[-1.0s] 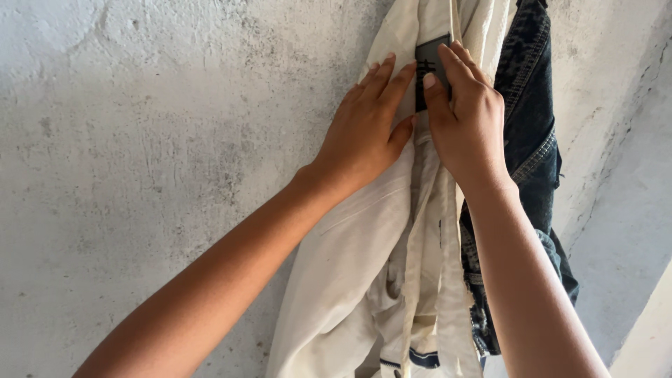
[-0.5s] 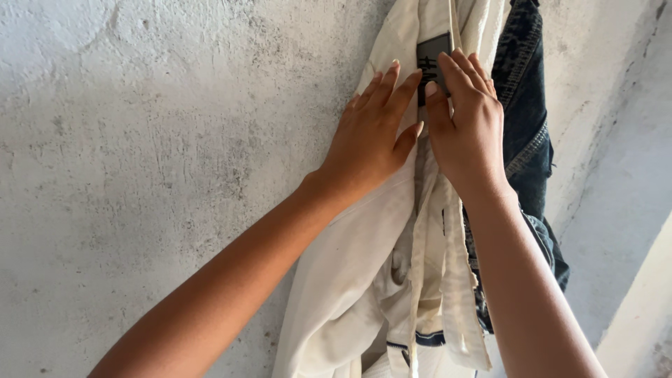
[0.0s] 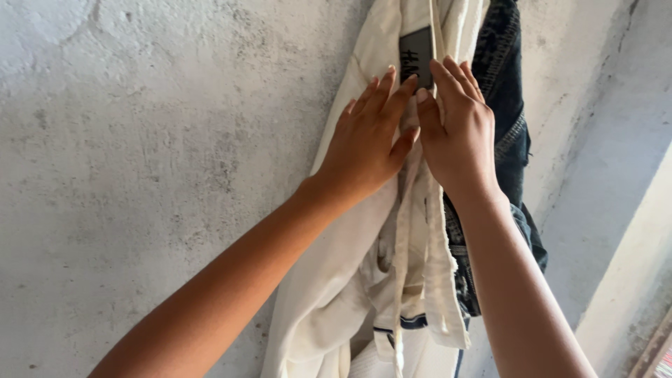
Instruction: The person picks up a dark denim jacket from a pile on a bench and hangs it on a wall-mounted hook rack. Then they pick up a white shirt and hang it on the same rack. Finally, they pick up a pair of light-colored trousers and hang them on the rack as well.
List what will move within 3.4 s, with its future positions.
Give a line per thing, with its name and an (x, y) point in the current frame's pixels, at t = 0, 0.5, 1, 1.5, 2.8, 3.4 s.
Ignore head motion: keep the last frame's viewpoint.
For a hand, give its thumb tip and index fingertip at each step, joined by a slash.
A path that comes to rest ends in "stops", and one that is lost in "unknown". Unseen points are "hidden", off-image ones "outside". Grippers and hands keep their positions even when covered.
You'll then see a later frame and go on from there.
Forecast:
left hand: (414, 130)/(410, 76) (433, 133)/(424, 75) (459, 142)/(449, 82) (512, 167)/(499, 99) (568, 220)/(558, 129) (664, 314)/(663, 171)
right hand: (427, 94)/(437, 61) (440, 95)/(446, 63) (471, 101)/(476, 63) (531, 113)/(535, 79) (621, 157)/(614, 110) outside

